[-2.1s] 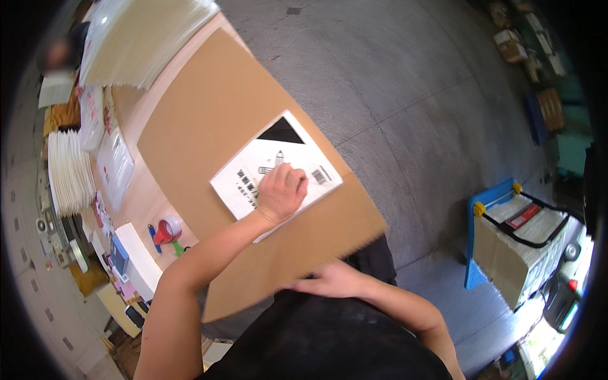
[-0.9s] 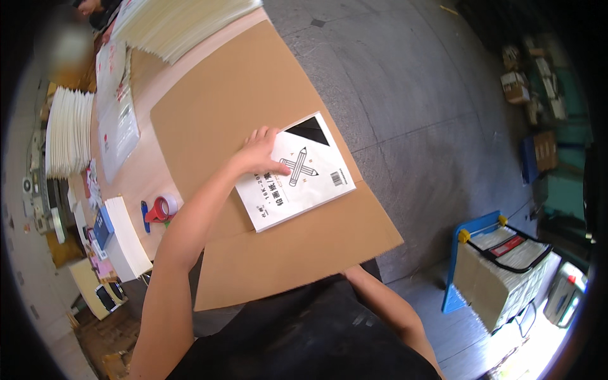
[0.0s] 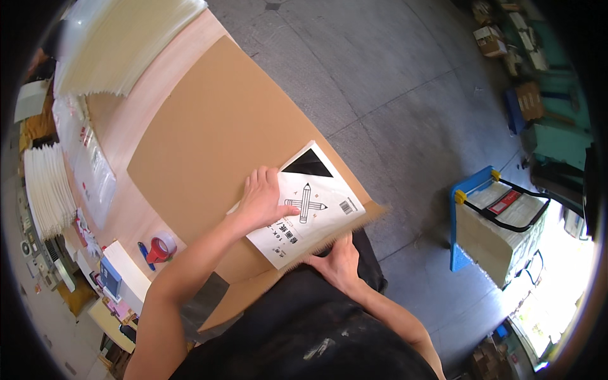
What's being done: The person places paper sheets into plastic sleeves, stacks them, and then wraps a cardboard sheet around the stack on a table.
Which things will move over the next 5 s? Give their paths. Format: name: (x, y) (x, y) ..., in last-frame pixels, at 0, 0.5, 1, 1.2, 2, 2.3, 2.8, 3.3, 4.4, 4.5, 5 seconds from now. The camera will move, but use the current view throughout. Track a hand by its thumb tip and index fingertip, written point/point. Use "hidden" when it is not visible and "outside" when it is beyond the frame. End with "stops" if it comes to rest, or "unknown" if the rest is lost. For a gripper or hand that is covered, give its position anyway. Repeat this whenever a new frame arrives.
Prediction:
large brown cardboard sheet: (237, 176) (231, 163) (234, 168) (233, 172) (229, 183) (218, 187) (225, 189) (225, 188) (217, 197) (219, 197) (216, 204)
stack of white sleeved paper packs with pencil print: (299, 204) (295, 198) (300, 172) (296, 171) (274, 183) (269, 182) (273, 185) (266, 179) (244, 195) stops
left hand: (294, 210)/(275, 172) (297, 207)/(280, 174) (294, 203)/(285, 174) (288, 211)/(284, 173) (275, 207)/(245, 191) (227, 244)/(210, 250) (233, 229)/(221, 236) (270, 266)/(267, 263) (251, 250)/(258, 247) (251, 250)/(261, 249) (220, 274)/(238, 256)
right hand: (302, 255)/(330, 230) (297, 245)/(308, 213) (293, 223)/(305, 168) (292, 221)/(304, 167) (308, 214)/(281, 162) (310, 212)/(284, 161) (309, 206)/(281, 157) (308, 207)/(286, 158) (280, 221)/(252, 183) (280, 221)/(254, 184) (279, 221)/(255, 188)

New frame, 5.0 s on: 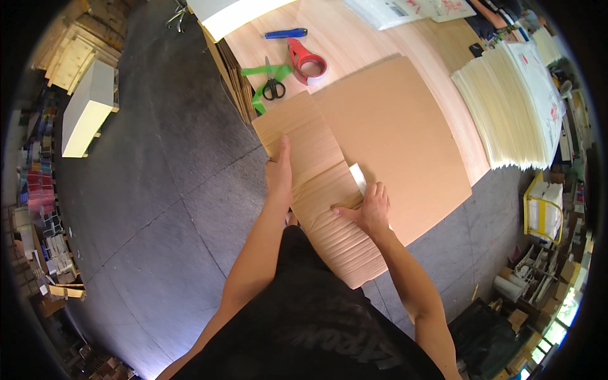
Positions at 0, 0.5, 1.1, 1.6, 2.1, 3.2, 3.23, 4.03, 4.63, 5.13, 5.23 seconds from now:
large brown cardboard sheet: (363, 157) (360, 159) (365, 159) (363, 158) (356, 157) (371, 164) (370, 163) (394, 172) (398, 182) (396, 181) (401, 183)
stack of white sleeved paper packs with pencil print: (360, 180) (357, 181) (359, 182) (358, 181) (366, 188) (371, 205) (370, 204) (375, 213) (377, 213) (375, 211) (379, 215)
left hand: (284, 141)/(287, 154) (279, 141)/(276, 158) (264, 112)/(273, 120) (249, 124)/(258, 121) (269, 141)/(271, 137) (271, 155)/(269, 155) (273, 152)/(267, 150) (355, 216)/(376, 197) (347, 208)/(366, 182) stops
right hand: (336, 212)/(367, 194) (334, 210)/(366, 192) (336, 211)/(367, 194) (336, 210)/(367, 189) (342, 219)/(372, 195) (331, 210)/(361, 188) (331, 209)/(361, 187) (357, 240)/(387, 233) (360, 260)/(371, 256) (358, 259)/(363, 258) (366, 259)/(382, 261)

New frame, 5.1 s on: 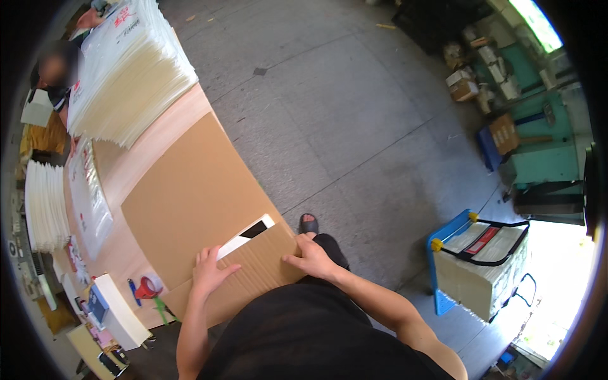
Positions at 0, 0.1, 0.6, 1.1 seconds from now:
large brown cardboard sheet: (211, 223) (210, 220) (198, 232) (197, 231)
right hand: (288, 258)/(294, 242) (284, 254)/(291, 229) (252, 267)/(238, 233) (256, 267)/(244, 231)

